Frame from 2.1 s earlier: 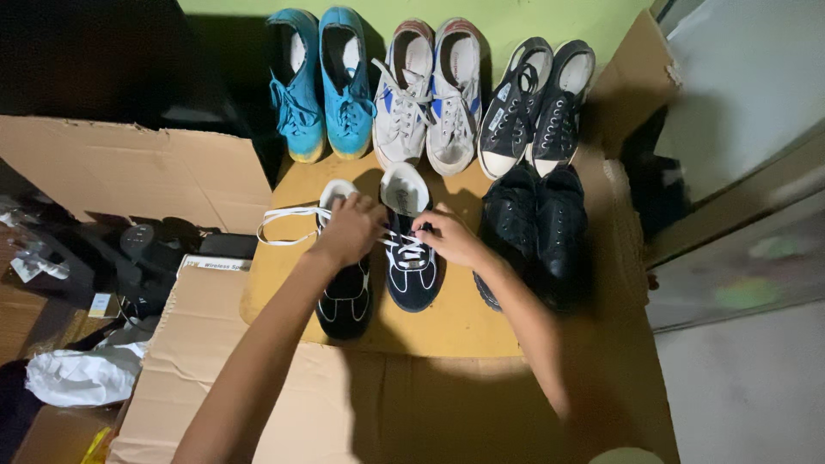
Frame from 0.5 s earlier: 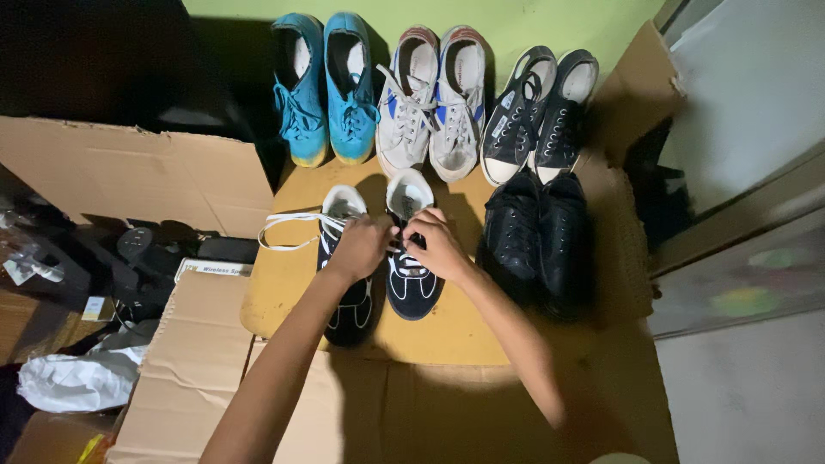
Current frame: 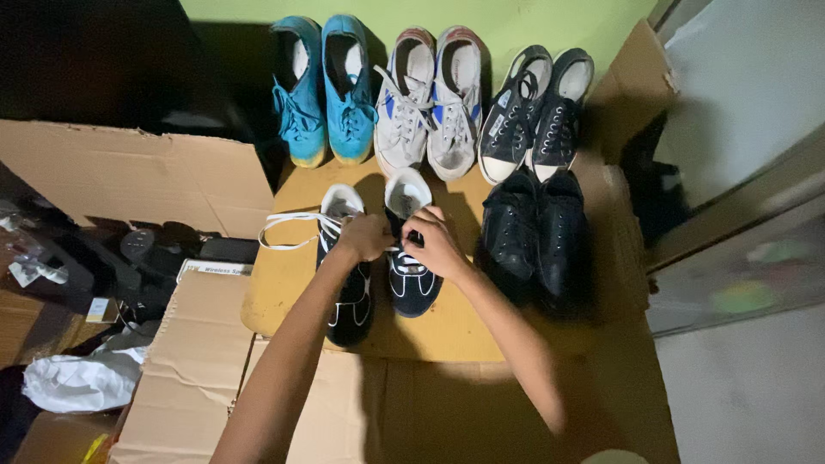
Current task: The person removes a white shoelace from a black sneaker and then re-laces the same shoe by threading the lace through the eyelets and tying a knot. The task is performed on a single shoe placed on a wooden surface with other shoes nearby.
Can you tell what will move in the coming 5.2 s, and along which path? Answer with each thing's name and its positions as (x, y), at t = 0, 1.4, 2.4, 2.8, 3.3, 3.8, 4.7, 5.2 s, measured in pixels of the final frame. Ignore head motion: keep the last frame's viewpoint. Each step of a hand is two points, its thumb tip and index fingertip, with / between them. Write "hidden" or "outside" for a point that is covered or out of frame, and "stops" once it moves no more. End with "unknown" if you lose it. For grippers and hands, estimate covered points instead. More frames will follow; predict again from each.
white shoelace: (405, 258) (403, 259) (394, 242) (406, 253) (410, 249) (394, 253) (410, 250) (400, 256)
left hand: (392, 243)/(388, 238) (393, 246)/(393, 235) (345, 213)/(344, 196) (403, 238)/(418, 231) (373, 267)/(377, 278) (343, 249)/(340, 233) (421, 229)/(416, 222) (396, 242)/(391, 236)
right hand: (406, 244)/(409, 237) (408, 246)/(411, 239) (423, 231)/(410, 220) (416, 197)/(402, 216) (457, 158)/(439, 160) (445, 212)/(443, 215) (419, 223)/(423, 208) (398, 233)/(402, 220)

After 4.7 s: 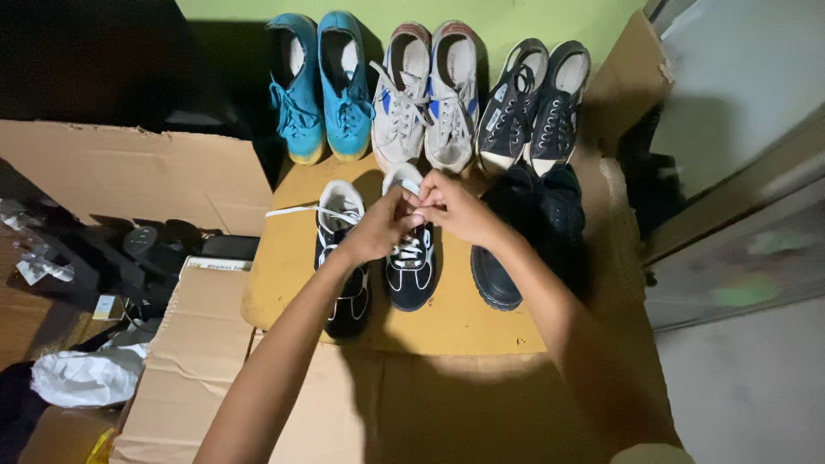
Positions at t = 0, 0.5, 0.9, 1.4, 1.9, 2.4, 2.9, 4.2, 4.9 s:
left hand: (420, 219)/(416, 212) (396, 232)/(391, 227) (400, 230)/(401, 219) (408, 238)/(411, 223) (416, 240)/(416, 227) (413, 238)/(414, 229) (413, 231)/(415, 215) (393, 221)/(402, 215) (412, 234)/(411, 228)
right hand: (419, 213)/(422, 199) (397, 224)/(402, 210) (421, 225)/(414, 219) (430, 223)/(421, 223) (439, 235)/(422, 223) (426, 242)/(430, 233) (430, 232)/(432, 229) stops

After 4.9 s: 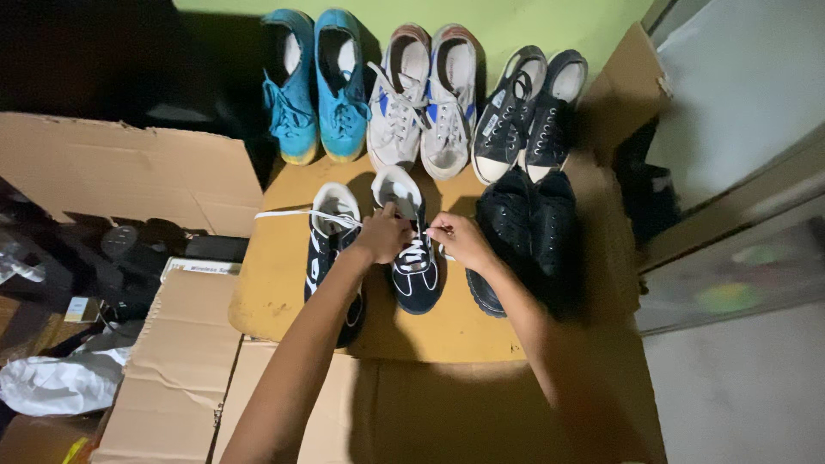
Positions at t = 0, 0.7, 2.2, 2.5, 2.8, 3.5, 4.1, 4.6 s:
white shoelace: (415, 250) (435, 223) (410, 256) (412, 254) (418, 251) (412, 249) (431, 227) (463, 204)
left hand: (409, 240)/(407, 233) (402, 225)/(406, 230) (411, 245)/(408, 236) (411, 242)/(410, 231) (412, 243)/(406, 234) (406, 235)/(406, 229) (393, 221)/(398, 209) (461, 205)/(462, 209)
right hand: (429, 233)/(434, 233) (513, 159)/(518, 162) (419, 235)/(426, 236) (423, 237)/(426, 229) (422, 238)/(422, 236) (425, 234)/(425, 231) (494, 181)/(491, 178) (480, 169)/(474, 145)

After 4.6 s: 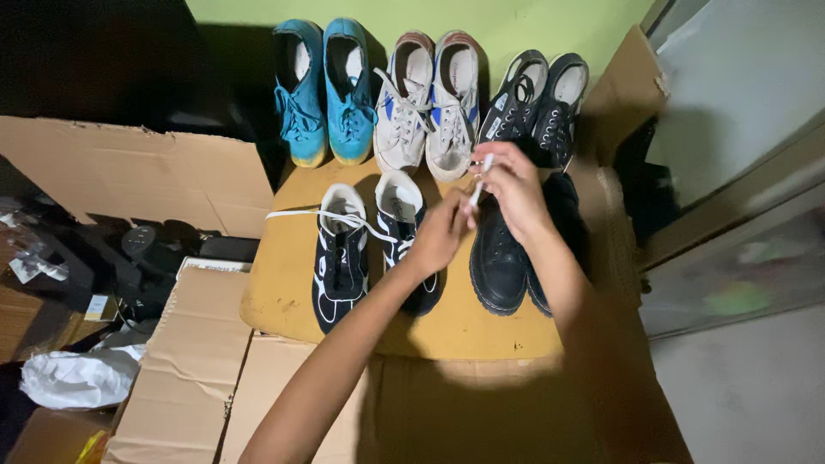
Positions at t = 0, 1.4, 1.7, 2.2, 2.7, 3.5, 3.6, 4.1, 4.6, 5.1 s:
white shoelace: (469, 206) (418, 248) (414, 252) (413, 252) (412, 253) (382, 229) (382, 228) (411, 247) (398, 234) (409, 242)
left hand: (467, 208)/(468, 211) (383, 236)/(393, 214) (388, 237)/(396, 217) (395, 246)/(388, 230) (395, 238)/(388, 229) (263, 179)/(255, 172) (271, 192)/(263, 182) (393, 232)/(390, 218) (309, 201)/(309, 193) (375, 223)/(373, 207)
right hand: (486, 172)/(479, 149) (428, 221)/(423, 218) (415, 229)/(415, 227) (409, 234)/(409, 228) (407, 237)/(407, 229) (425, 215)/(419, 220) (424, 215)/(417, 220) (424, 214)/(418, 220) (426, 215)/(419, 221) (422, 229)/(413, 216)

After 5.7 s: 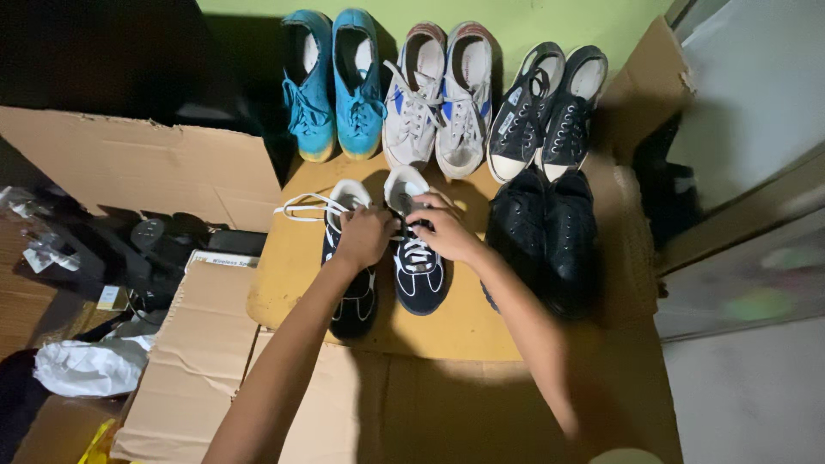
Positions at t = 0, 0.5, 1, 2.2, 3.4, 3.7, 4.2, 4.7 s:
white shoelace: (414, 246) (417, 250) (416, 248) (402, 237) (406, 211) (412, 220) (396, 222) (403, 200)
left hand: (395, 225)/(390, 223) (395, 232)/(392, 226) (394, 236)/(394, 226) (353, 204)/(349, 182) (341, 172)/(344, 171) (376, 179)/(381, 168) (368, 180)/(368, 167) (335, 178)/(319, 142)
right hand: (417, 232)/(411, 223) (411, 234)/(413, 231) (410, 233)/(409, 225) (413, 229)/(410, 214) (451, 202)/(447, 221) (419, 207)/(426, 197) (391, 227)/(393, 226) (426, 194)/(419, 198)

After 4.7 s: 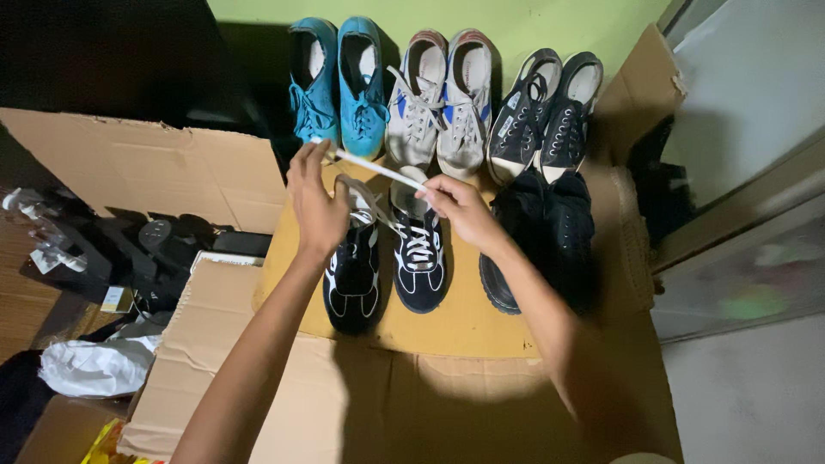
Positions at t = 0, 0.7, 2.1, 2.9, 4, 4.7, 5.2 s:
white shoelace: (405, 200) (416, 237) (421, 248) (420, 248) (418, 240) (444, 217) (427, 238)
left hand: (340, 178)/(324, 143) (414, 211)/(412, 207) (419, 232)/(423, 224) (415, 227)/(418, 220) (396, 219)/(405, 211) (398, 216)/(401, 210) (416, 236)/(415, 223)
right hand: (428, 194)/(420, 199) (417, 213)/(419, 199) (438, 230)/(431, 214) (440, 226)/(445, 225) (435, 226)/(440, 225) (542, 161)/(549, 166) (444, 230)/(445, 215)

